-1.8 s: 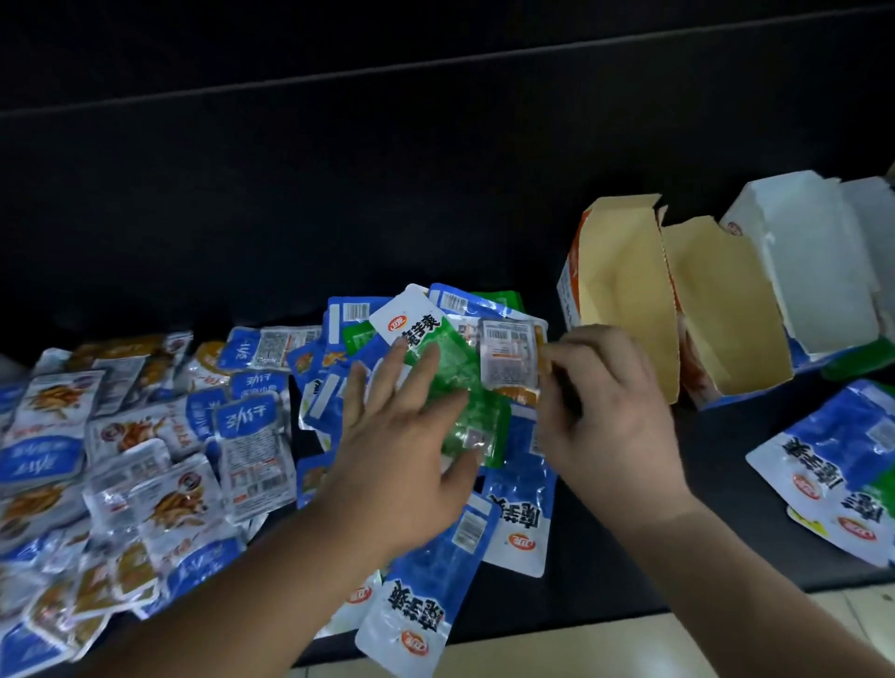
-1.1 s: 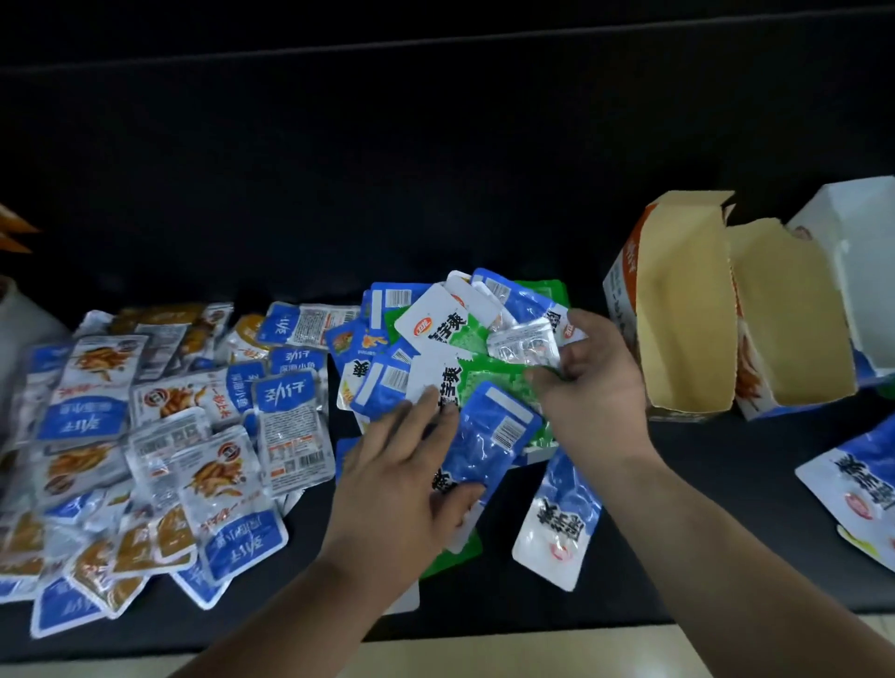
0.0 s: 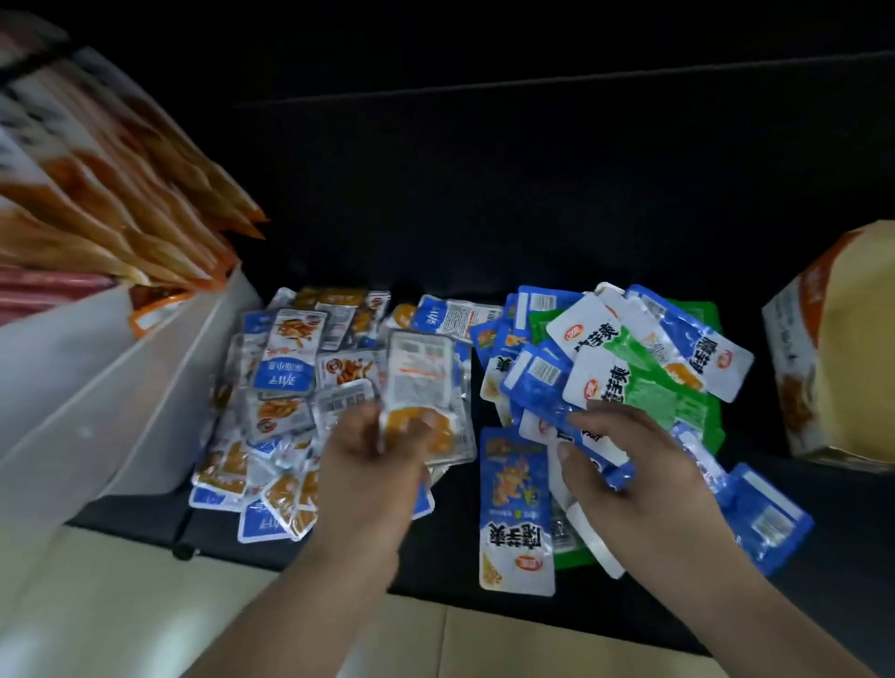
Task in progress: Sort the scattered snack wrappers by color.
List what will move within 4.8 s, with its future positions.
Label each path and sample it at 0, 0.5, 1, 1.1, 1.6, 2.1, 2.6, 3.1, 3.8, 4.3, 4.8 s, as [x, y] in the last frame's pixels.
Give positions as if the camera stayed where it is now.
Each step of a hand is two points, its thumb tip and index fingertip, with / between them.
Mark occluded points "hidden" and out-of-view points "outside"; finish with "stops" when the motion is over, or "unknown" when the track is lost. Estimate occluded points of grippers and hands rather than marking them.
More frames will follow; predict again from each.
silver and orange snack packet: [420, 394] [394, 383] stops
blue and white snack packet: [516, 510] [513, 505] [562, 489] [656, 501] [666, 498] [673, 477] [793, 526] [824, 516] [748, 525] [797, 532] outside
blue and white snack packet: [648, 477] [639, 500] [667, 502] [667, 502] [684, 522] [701, 542] [785, 568] [821, 571] hidden hidden hidden
blue and white snack packet: [748, 524] [724, 538] [705, 549] [703, 552] [729, 547] [733, 550] [703, 528] [727, 528] hidden hidden hidden
green and white snack packet: [640, 396] [640, 396] [640, 396] [640, 396] [640, 396] [640, 396] [665, 410] [676, 404] [694, 396] [782, 466] hidden
green and white snack packet: [601, 337] [601, 337] [601, 337] [601, 337] [601, 337] [601, 337] [601, 337] [612, 401] [581, 387] stops
left hand: [431, 413]/[416, 403] [544, 534]/[501, 462] [575, 511]/[571, 501] [655, 538]/[629, 524] [643, 521]/[626, 486] [674, 490]/[675, 464] [682, 477]/[698, 401] [639, 467]/[672, 419] [692, 417]/[714, 414] [793, 512]/[820, 527] outside
right hand: [564, 455]/[559, 426] [616, 518]/[669, 413] [712, 554]/[769, 462] [709, 563]/[773, 464] [789, 518]/[804, 485] [806, 508]/[807, 493] [799, 512]/[799, 494] [846, 494]/[854, 494] [778, 497]/[774, 496] [849, 517]/[844, 498] outside

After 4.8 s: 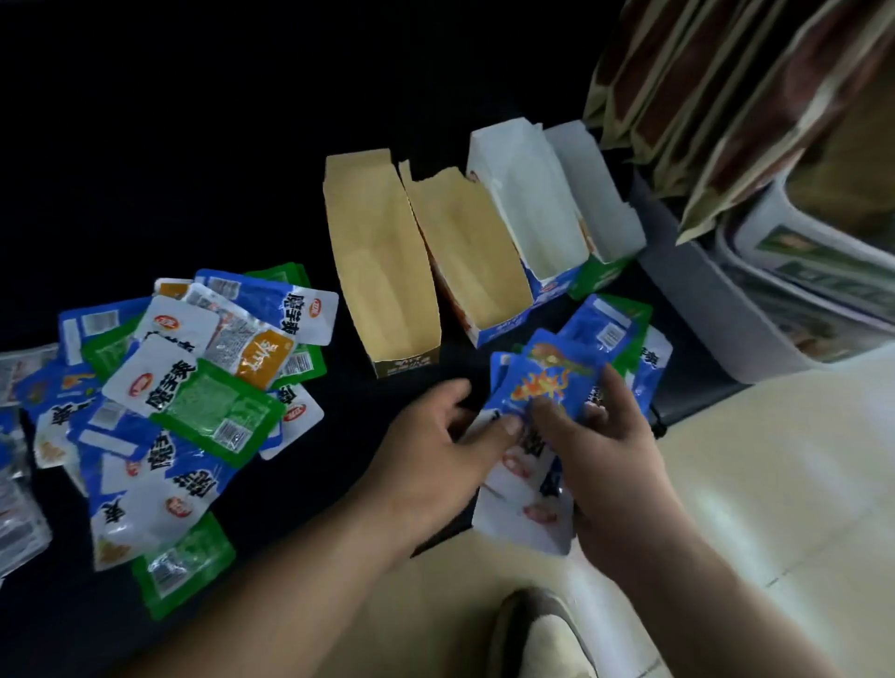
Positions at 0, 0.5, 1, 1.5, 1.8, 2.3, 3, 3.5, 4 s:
blue and white snack packet: [531, 412] [533, 365] [523, 365] stops
silver and orange snack packet: [240, 335] [240, 335] [240, 335] [257, 372] [278, 400] [280, 397] [283, 403] [311, 403] [306, 418]
green and white snack packet: [193, 400] [193, 400] [216, 420] [212, 461] [214, 470] [218, 511] [196, 516] [132, 502] [139, 456]
blue and white snack packet: [165, 340] [165, 340] [165, 340] [165, 340] [165, 340] [160, 412] outside outside [122, 388]
left hand: [518, 419]/[494, 374] [440, 444]/[440, 404] [257, 483]/[233, 404] [195, 509]/[182, 450] [194, 516]/[142, 445] [207, 486]/[127, 410] [182, 438]/[151, 432] [158, 496]/[95, 502] [166, 443]/[143, 420]
right hand: [536, 392]/[570, 351] [528, 359]/[560, 337] [291, 446]/[287, 401] [255, 422]/[264, 384] [269, 451]/[280, 419] [265, 449]/[279, 418] [264, 448]/[280, 418] [285, 448]/[291, 396] [276, 435]/[287, 387]

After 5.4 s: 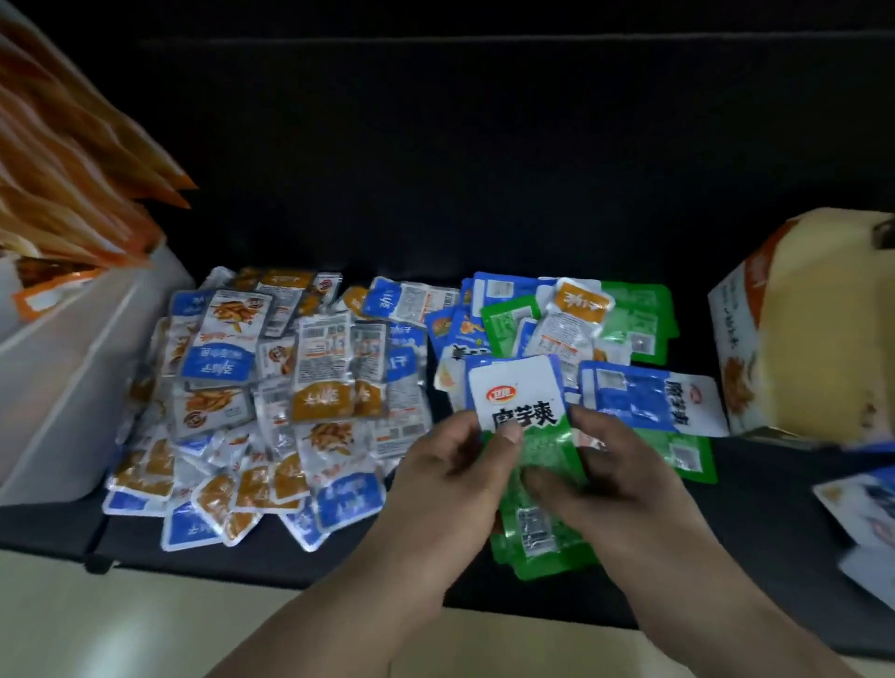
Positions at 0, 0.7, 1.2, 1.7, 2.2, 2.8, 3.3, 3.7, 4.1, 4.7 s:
green and white snack packet: [529, 454] outside outside stops
blue and white snack packet: [515, 366] outside hidden hidden hidden hidden hidden hidden hidden hidden
blue and white snack packet: [653, 398] [625, 415] [629, 426] [653, 423] [725, 443] [712, 459] hidden hidden hidden hidden
green and white snack packet: [671, 456] [710, 490] [714, 453] [764, 515] [818, 519] [817, 501] [879, 523] stops
blue and white snack packet: hidden [569, 424] [576, 421] [609, 431] [569, 427] [652, 434] [818, 542] [848, 522] [846, 530] [865, 549]
silver and orange snack packet: [568, 324] [568, 324] [568, 324] [568, 324] [568, 324] [568, 324] [568, 324] [588, 344] [621, 435] [550, 408]
silver and blue snack packet: [594, 350] [594, 350] [594, 350] [594, 350] [594, 350] [594, 350] [594, 350] [613, 374] [628, 464] [608, 461]
left hand: [518, 416]/[527, 411] [654, 558]/[657, 466] [632, 470]/[643, 441] [725, 489]/[734, 471] [590, 507]/[571, 424] [571, 438]/[580, 431] [737, 539]/[788, 540] [665, 464]/[675, 381] [641, 554]/[665, 514] [560, 433]/[560, 410]
right hand: [524, 478]/[543, 416] outside [777, 542]/[781, 521] [740, 519]/[734, 507] [839, 531]/[847, 501] [780, 556]/[798, 529] [775, 544]/[773, 506] [861, 569]/[836, 482] [761, 570]/[761, 541] [635, 494]/[670, 432]

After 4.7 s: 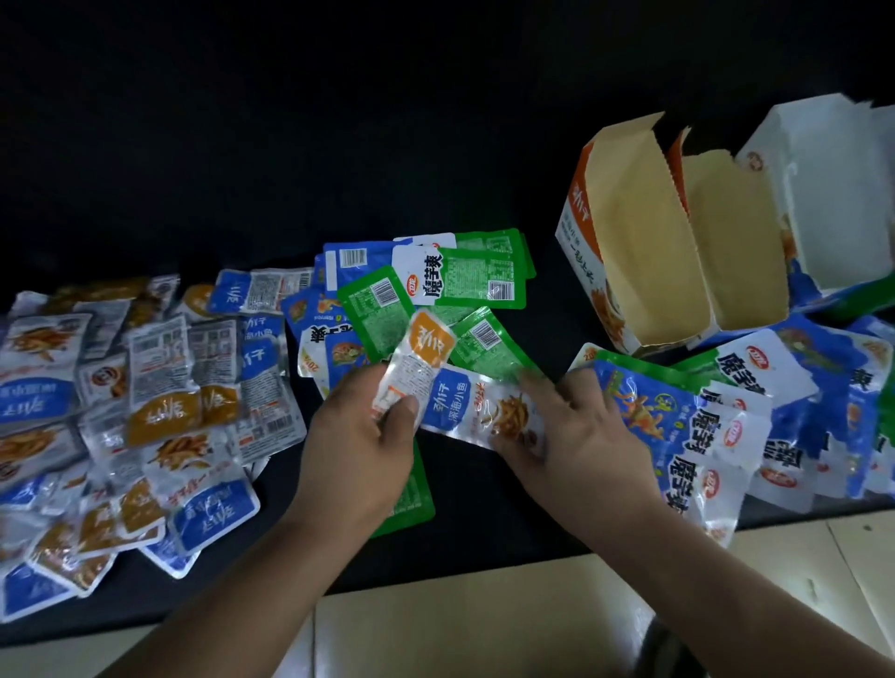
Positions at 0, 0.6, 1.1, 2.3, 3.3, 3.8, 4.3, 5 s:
silver and orange snack packet: [413, 370] [425, 395] [316, 446] [309, 449] [336, 437] [98, 357] [143, 316] [143, 316]
silver and blue snack packet: [480, 410] [483, 382] [359, 487] [341, 525] [367, 497] [155, 389] [175, 374] [175, 374]
green and white snack packet: [492, 350] [489, 359] [487, 366] [543, 409] [615, 417] stops
green and white snack packet: [380, 319] [380, 319] [380, 319] [380, 319] [380, 319] [374, 329] [433, 343] [419, 414]
blue and white snack packet: [350, 363] [350, 363] [350, 363] [350, 363] [350, 363] [350, 363] [395, 393] [404, 465]
green and white snack packet: [407, 496] [407, 496] [407, 496] [407, 496] [407, 496] [407, 496] [391, 472] [386, 492]
left hand: [409, 394]/[408, 370] [402, 397]/[424, 396] [312, 442]/[325, 448] [292, 430]/[294, 442] [308, 425]/[309, 425] [93, 392]/[0, 339] [410, 442]/[349, 387] [380, 439]/[374, 477]
right hand: [495, 435]/[524, 368] [483, 384]/[474, 398] [488, 390]/[507, 360] [528, 376]/[547, 395] [409, 440]/[404, 411] [351, 382]/[372, 318] [446, 357]/[442, 345] [437, 432]/[438, 411]

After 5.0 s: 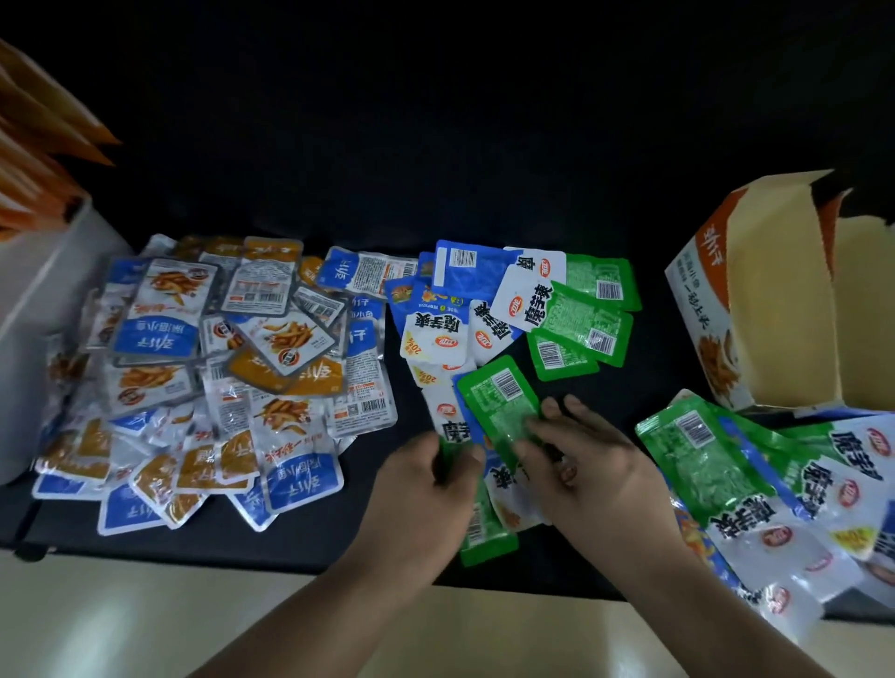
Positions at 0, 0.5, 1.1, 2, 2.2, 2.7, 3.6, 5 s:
green and white snack packet: [515, 426] [568, 454] [670, 447] [665, 469] [665, 469] hidden hidden hidden
blue and white snack packet: [503, 475] [588, 535] [671, 393] [706, 444] [706, 444] hidden hidden hidden
green and white snack packet: [473, 496] [575, 569] hidden hidden hidden hidden hidden hidden
small stack of blue snack packets: [431, 324] [431, 324] [472, 352] [497, 428] [491, 428] [651, 462] [692, 509] [692, 509]
green and white snack packet: [562, 315] [562, 315] [562, 315] [562, 315] [562, 315] [562, 315] [584, 371] [673, 427]
bunch of green snack packets: [576, 277] [576, 277] [576, 277] [576, 277] [576, 277] [576, 277] [576, 277] [531, 314]
left hand: [477, 443]/[464, 479] [574, 477]/[584, 452] [497, 428]/[500, 372] [495, 469]/[472, 421] [474, 439]/[468, 407] [593, 472]/[592, 435] [555, 408]/[546, 328] [553, 385]/[553, 361]
right hand: [528, 448]/[529, 427] [570, 473]/[578, 398] [700, 504]/[674, 405] [507, 480]/[531, 417] [511, 474]/[527, 417] [698, 465]/[693, 409] [617, 468]/[601, 358] [669, 432]/[691, 352]

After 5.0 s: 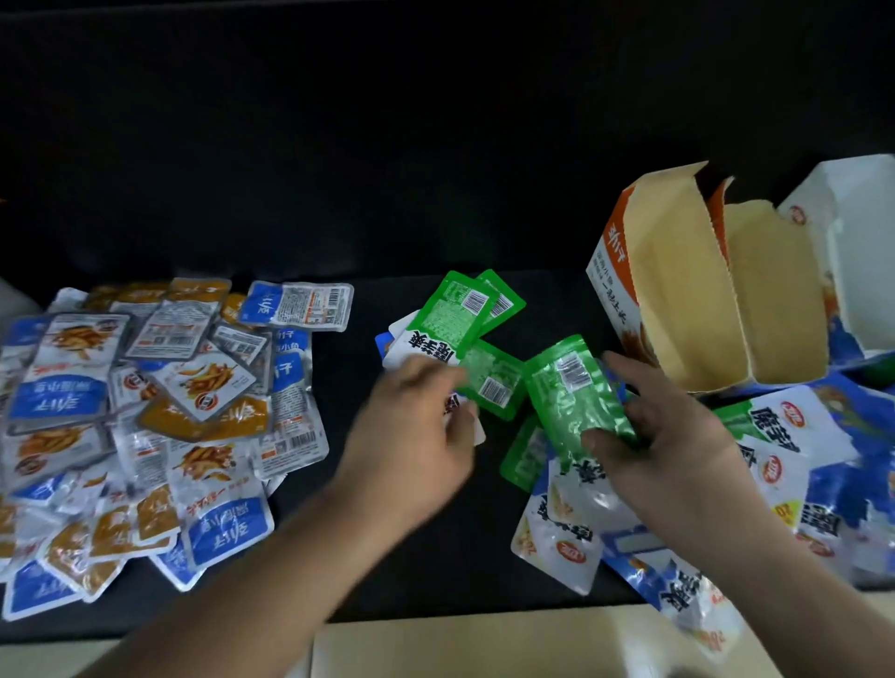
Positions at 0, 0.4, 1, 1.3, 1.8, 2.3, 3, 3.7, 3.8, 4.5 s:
green and white snack packet: [587, 426] [579, 407] hidden hidden hidden hidden hidden hidden hidden hidden
bunch of green snack packets: [447, 328] [453, 356] [503, 433] [538, 429] [544, 446] [573, 459] [580, 474] [570, 487] [562, 483] [642, 503]
left hand: [472, 398]/[473, 374] [487, 413]/[464, 342] [526, 559]/[501, 469] [523, 527]/[541, 453] [534, 523]/[536, 460] [596, 561]/[554, 484] [614, 569]/[605, 499] [575, 568]/[559, 504] [570, 572]/[564, 506] [611, 565]/[587, 464]
right hand: [587, 432]/[598, 350] [604, 472]/[560, 440] [543, 499]/[528, 429] [545, 505]/[534, 436] [548, 518]/[539, 440] [597, 602]/[625, 460] [628, 588]/[629, 474] [568, 576]/[575, 402] [567, 559]/[564, 384] [648, 611]/[663, 480]

